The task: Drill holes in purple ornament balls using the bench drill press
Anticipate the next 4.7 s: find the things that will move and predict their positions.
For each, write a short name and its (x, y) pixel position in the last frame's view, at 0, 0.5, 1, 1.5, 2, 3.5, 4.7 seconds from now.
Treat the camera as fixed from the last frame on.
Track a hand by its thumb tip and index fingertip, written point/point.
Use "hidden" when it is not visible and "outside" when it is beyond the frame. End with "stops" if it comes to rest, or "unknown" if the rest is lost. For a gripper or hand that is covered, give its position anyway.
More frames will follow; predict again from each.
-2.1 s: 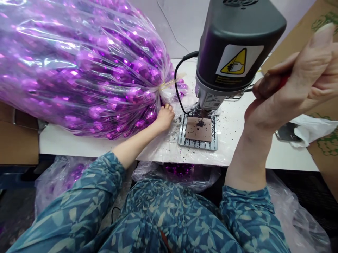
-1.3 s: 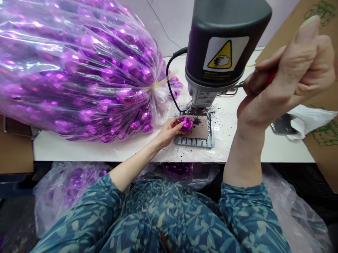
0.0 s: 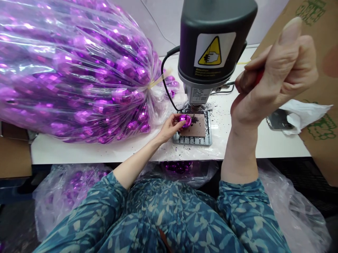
drill press feed lever with red grip: (249, 80) (250, 79) (250, 80) (241, 107) (236, 112) (253, 58) (253, 65)
purple faceted ornament ball: (185, 121) (191, 122) (193, 121) (193, 122) (194, 121) hidden hidden
purple faceted ornament ball: hidden hidden hidden hidden hidden (172, 98) (192, 119)
left hand: (187, 121)/(183, 116) (194, 127)/(191, 116) (197, 126)/(192, 117) (196, 126)/(192, 117) (196, 126)/(193, 116) (175, 105)/(175, 99) (193, 124)/(188, 114)
right hand: (296, 30)/(244, 73) (300, 18)/(247, 66) (304, 24)/(244, 71) (273, 88)/(242, 104) (256, 110)/(234, 112) outside/(248, 45) outside/(253, 52)

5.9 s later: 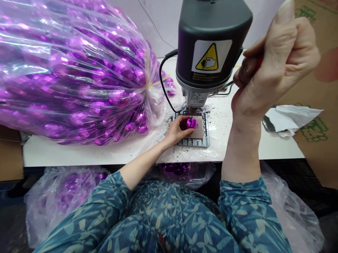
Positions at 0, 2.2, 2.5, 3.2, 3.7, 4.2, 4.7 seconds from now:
drill press feed lever with red grip: (249, 70) (247, 81) (247, 81) (246, 86) (245, 87) stops
purple faceted ornament ball: hidden hidden (172, 99) (179, 124) (184, 118) (190, 121) (191, 124)
right hand: (296, 8)/(244, 57) (290, 32)/(241, 74) (287, 35)/(240, 77) (291, 41)/(241, 81) (291, 44)/(240, 80) (288, 45)/(239, 80) (285, 47)/(240, 82)

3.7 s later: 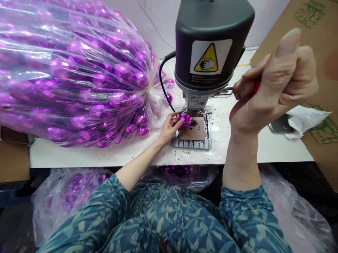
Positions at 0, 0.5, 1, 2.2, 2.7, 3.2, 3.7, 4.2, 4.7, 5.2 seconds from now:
drill press feed lever with red grip: (247, 89) (247, 89) (248, 91) (248, 77) (249, 78) (249, 81) (248, 84) (249, 86) (248, 85) (246, 92)
purple faceted ornament ball: (185, 120) (191, 123) (193, 125) (190, 131) hidden hidden hidden hidden hidden hidden
purple faceted ornament ball: (168, 98) (168, 98) (168, 98) (168, 98) (168, 98) (172, 112) (176, 125) (187, 120) (192, 124) (193, 126)
left hand: (185, 119)/(180, 115) (190, 125)/(188, 117) (194, 131)/(191, 120) (193, 138)/(189, 128) (173, 125)/(176, 123) unknown
right hand: (296, 43)/(241, 81) (294, 43)/(240, 81) (290, 45)/(241, 83) outside/(249, 61) (295, 18)/(244, 67) (294, 27)/(242, 71) (294, 28)/(244, 73) (299, 34)/(244, 75) (296, 37)/(241, 73) (287, 52)/(239, 86)

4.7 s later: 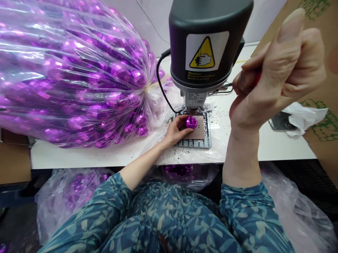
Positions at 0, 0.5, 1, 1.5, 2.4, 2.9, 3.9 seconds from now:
drill press feed lever with red grip: (247, 81) (245, 88) (240, 109) (233, 118) (247, 77) (248, 78) (247, 84)
left hand: (194, 130)/(188, 117) (195, 132)/(190, 118) (195, 132)/(190, 118) (196, 132)/(191, 118) (168, 113)/(171, 111) (170, 97)/(169, 97) (188, 126)/(181, 115)
right hand: (299, 25)/(239, 69) (289, 43)/(238, 83) (268, 94)/(241, 110) (255, 111)/(234, 117) (302, 12)/(244, 70) (295, 21)/(241, 73) (297, 27)/(243, 75)

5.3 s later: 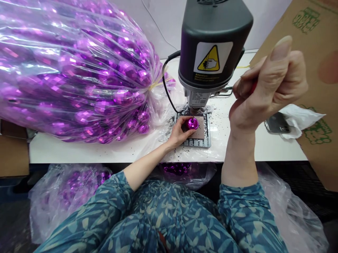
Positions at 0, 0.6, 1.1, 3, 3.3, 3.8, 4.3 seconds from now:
drill press feed lever with red grip: (246, 87) (239, 109) (235, 114) (248, 88) (246, 89) (246, 91) (247, 92)
purple faceted ornament ball: hidden hidden hidden hidden (169, 116) (186, 124) (190, 123)
left hand: (197, 130)/(191, 118) (197, 130)/(191, 118) (198, 130)/(191, 119) (174, 99)/(175, 99) (173, 119)/(168, 109) (190, 131)/(187, 119) (193, 130)/(189, 118)
right hand: (287, 46)/(242, 84) (265, 98)/(235, 112) (242, 115)/(229, 117) (285, 47)/(243, 84) (287, 48)/(246, 85) (287, 52)/(244, 85) (287, 52)/(242, 85)

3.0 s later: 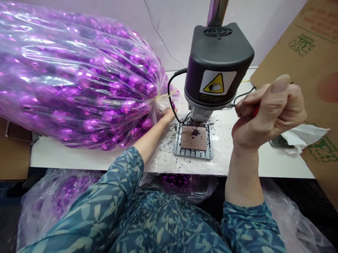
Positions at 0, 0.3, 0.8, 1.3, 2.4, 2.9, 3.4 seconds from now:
drill press feed lever with red grip: (250, 110) (249, 110) (248, 112) (249, 113) (249, 113) (242, 124) (236, 130)
purple faceted ornament ball: hidden (171, 125) (188, 134) (192, 134) stops
left hand: (177, 109)/(177, 108) (175, 129)/(171, 119) (192, 142)/(189, 129) (195, 141)/(191, 128) (197, 142)/(193, 129) stops
right hand: (283, 79)/(245, 104) (285, 80)/(248, 105) (286, 84)/(246, 106) (286, 84)/(244, 105) (289, 87)/(245, 107) (274, 110)/(240, 125) (251, 132)/(234, 133)

